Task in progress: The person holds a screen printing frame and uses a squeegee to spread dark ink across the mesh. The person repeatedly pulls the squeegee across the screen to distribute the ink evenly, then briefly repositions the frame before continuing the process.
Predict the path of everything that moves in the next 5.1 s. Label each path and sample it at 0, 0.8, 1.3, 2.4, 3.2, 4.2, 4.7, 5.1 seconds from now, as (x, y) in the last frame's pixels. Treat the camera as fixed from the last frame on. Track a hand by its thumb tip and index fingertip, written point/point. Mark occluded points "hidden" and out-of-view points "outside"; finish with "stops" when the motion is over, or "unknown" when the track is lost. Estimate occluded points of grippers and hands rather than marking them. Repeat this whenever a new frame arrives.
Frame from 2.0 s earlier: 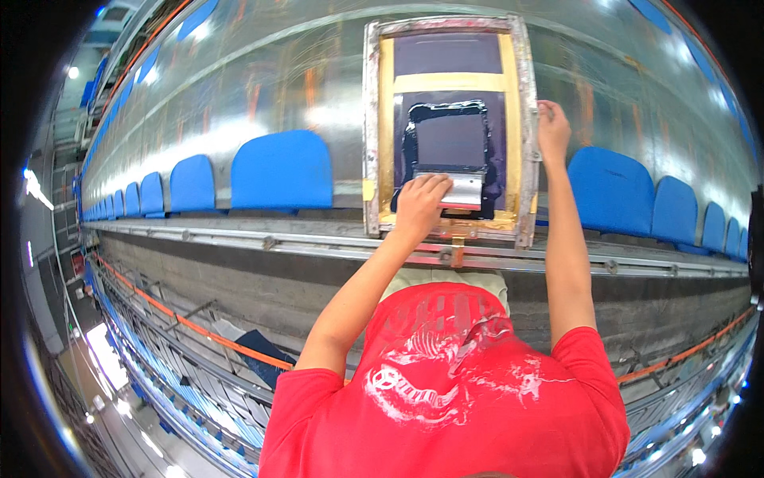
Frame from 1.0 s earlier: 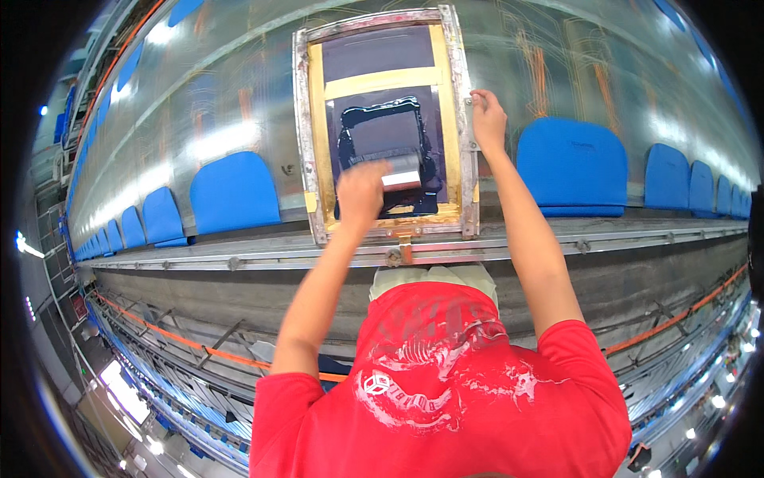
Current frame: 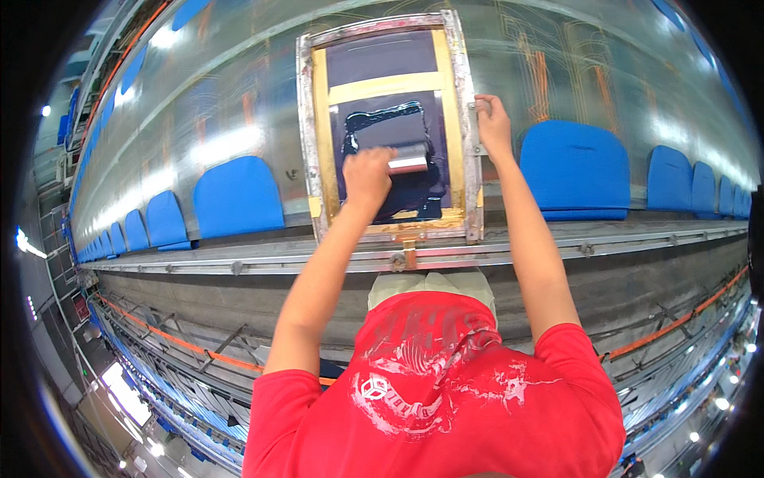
screen printing frame: (389, 127) (247, 154) (253, 159) (265, 157) (178, 184) (191, 184) (194, 182) (175, 186)
metal squeegee: (394, 160) (254, 209) (247, 208) (257, 203) (184, 227) (184, 219) (187, 217) (173, 228)
left hand: (380, 165)/(392, 155) (250, 219)/(253, 202) (242, 213)/(247, 202) (251, 206)/(257, 197) (185, 234)/(183, 222) (181, 218)/(183, 212) (184, 218)/(186, 212) (174, 235)/(171, 225)
right hand: (479, 101)/(479, 98) (308, 113)/(311, 110) (309, 120)/(314, 116) (318, 116)/(322, 112) (201, 158)/(204, 154) (213, 158)/(218, 155) (216, 154)/(220, 150) (185, 160)/(189, 156)

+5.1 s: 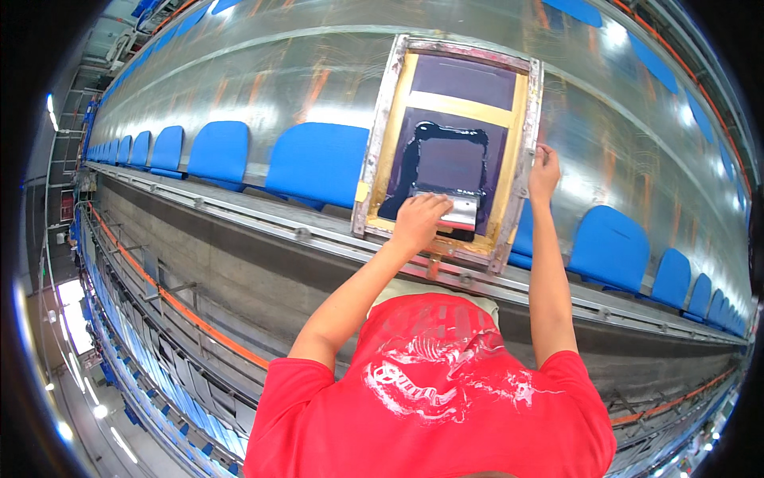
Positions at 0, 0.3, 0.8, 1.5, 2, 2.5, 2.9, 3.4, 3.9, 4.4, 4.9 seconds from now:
screen printing frame: (451, 148) (372, 133) (366, 140) (366, 139) (369, 137) (264, 122) (266, 127) (265, 126) (265, 126) (257, 122) (197, 123)
metal squeegee: (445, 209) (358, 190) (347, 179) (359, 138) (346, 186) (254, 166) (241, 187) (255, 131) (261, 119) (233, 165) (188, 160)
left hand: (433, 218)/(447, 203) (347, 200)/(361, 184) (337, 182)/(351, 172) (347, 141)/(359, 137) (335, 191)/(347, 180) (249, 177)/(257, 162) (236, 193)/(243, 180) (247, 135)/(255, 129) (251, 125)/(259, 120) (228, 169)/(231, 159) (184, 168)/(187, 157)
right hand: (539, 148)/(538, 145) (455, 128)/(456, 126) (449, 134)/(450, 134) (446, 133)/(448, 131) (451, 123)/(453, 122) (321, 105)/(325, 103) (318, 109)/(323, 108) (317, 111)/(323, 110) (317, 110)/(322, 109) (300, 91)/(307, 90) (225, 108)/(230, 107)

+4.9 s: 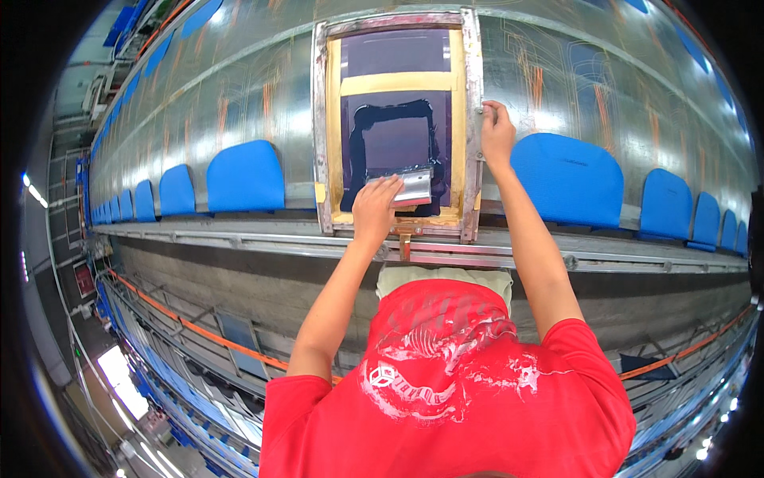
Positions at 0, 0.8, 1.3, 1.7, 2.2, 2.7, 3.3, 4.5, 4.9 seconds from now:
metal squeegee: (399, 188) (388, 131) (386, 121) (390, 188) (392, 191) (381, 211) (385, 172) (386, 188) (376, 214)
left hand: (389, 201)/(399, 182) (372, 136)/(385, 129) (370, 129)/(384, 120) (381, 192)/(390, 180) (381, 205)/(395, 183) (371, 214)/(385, 200) (376, 172)/(388, 166) (375, 201)/(388, 181) (369, 220)/(379, 205)

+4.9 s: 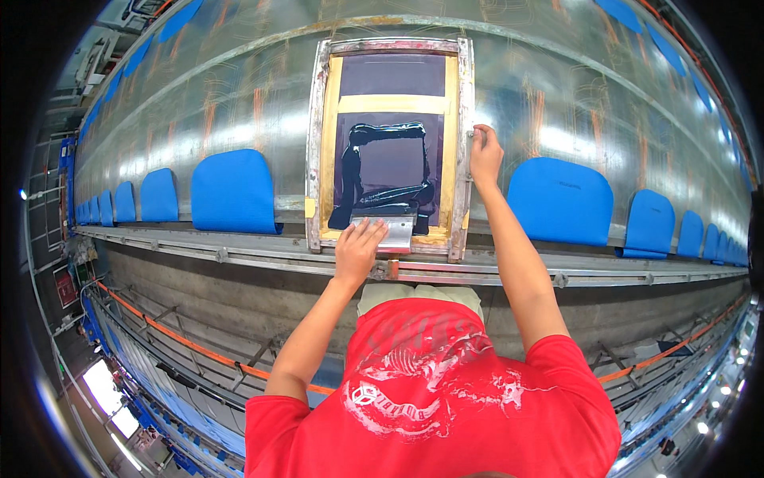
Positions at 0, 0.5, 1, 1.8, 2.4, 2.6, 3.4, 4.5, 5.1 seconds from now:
screen printing frame: (390, 146) (387, 147) (388, 147) (301, 139) (258, 158) (261, 156) (262, 160) (191, 169) (195, 170)
metal squeegee: (382, 233) (389, 143) (386, 138) (302, 199) (252, 223) (250, 185) (255, 158) (186, 215) (187, 173)
left hand: (374, 240)/(385, 223) (374, 149)/(386, 140) (375, 146)/(387, 138) (296, 212)/(303, 194) (247, 230)/(252, 217) (242, 188)/(249, 180) (249, 163)/(256, 156) (186, 223)/(187, 212) (183, 177)/(187, 171)
right hand: (478, 130)/(478, 128) (473, 134)/(474, 130) (473, 133)/(475, 129) (374, 114)/(378, 110) (313, 131)/(317, 129) (314, 134)/(318, 131) (317, 134)/(321, 132) (217, 147)/(221, 144) (222, 151)/(227, 148)

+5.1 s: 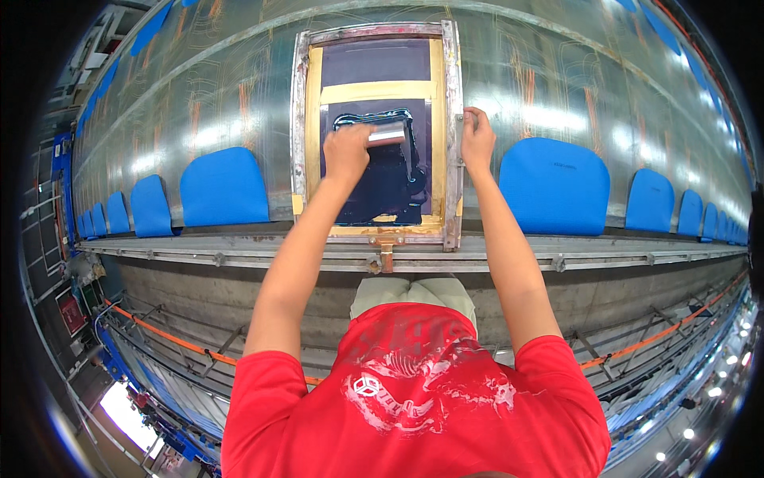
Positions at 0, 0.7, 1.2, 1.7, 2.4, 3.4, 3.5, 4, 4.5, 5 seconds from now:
screen printing frame: (377, 133) (382, 135) (309, 129) (238, 151) (237, 149) (216, 151) (193, 154) (162, 171) (174, 169) (172, 170)
metal squeegee: (372, 136) (381, 172) (312, 196) (236, 216) (231, 177) (212, 209) (195, 209) (168, 212) (168, 179) (171, 206)
left hand: (360, 142)/(373, 133) (367, 174)/(381, 165) (303, 207)/(310, 188) (232, 227)/(235, 211) (223, 180)/(230, 172) (208, 216)/(208, 204) (193, 216)/(193, 203) (163, 222)/(166, 209) (162, 184)/(168, 176) (164, 204)/(169, 197)
right hand: (468, 114)/(468, 112) (473, 112)/(473, 109) (392, 95)/(396, 90) (294, 119)/(298, 114) (296, 126)/(300, 119) (257, 112)/(263, 106) (228, 121)/(233, 114) (191, 150)/(193, 145) (200, 150)/(204, 146) (198, 153)/(201, 149)

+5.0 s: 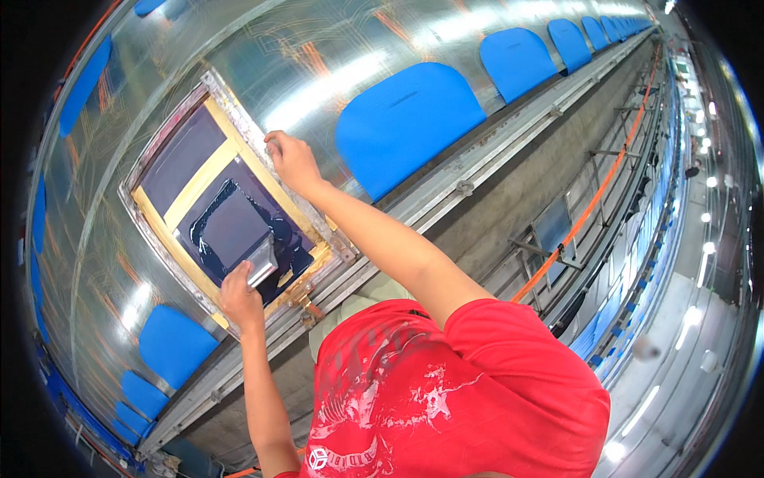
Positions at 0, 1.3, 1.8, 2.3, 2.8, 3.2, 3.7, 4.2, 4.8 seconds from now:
screen printing frame: (229, 206) (219, 231) (222, 230) (219, 226) (220, 227) (220, 228) (159, 313) (164, 311) (163, 306)
metal squeegee: (253, 268) (270, 278) (274, 299) (238, 257) (225, 238) (258, 284) (196, 346) (189, 348) (182, 342)
left hand: (238, 278)/(241, 258) (268, 296)/(264, 274) (273, 309)/(269, 291) (232, 268)/(233, 254) (219, 250)/(223, 236) (258, 294)/(253, 280) (201, 354)/(192, 342) (189, 353)/(184, 343) (178, 345)/(177, 337)
right hand: (270, 145)/(270, 139) (265, 151)/(265, 147) (268, 153)/(268, 149) (269, 152)/(269, 147) (268, 153)/(268, 147) (251, 147)/(253, 141) (170, 260)/(171, 253) (174, 261)/(175, 255) (177, 260)/(179, 253)

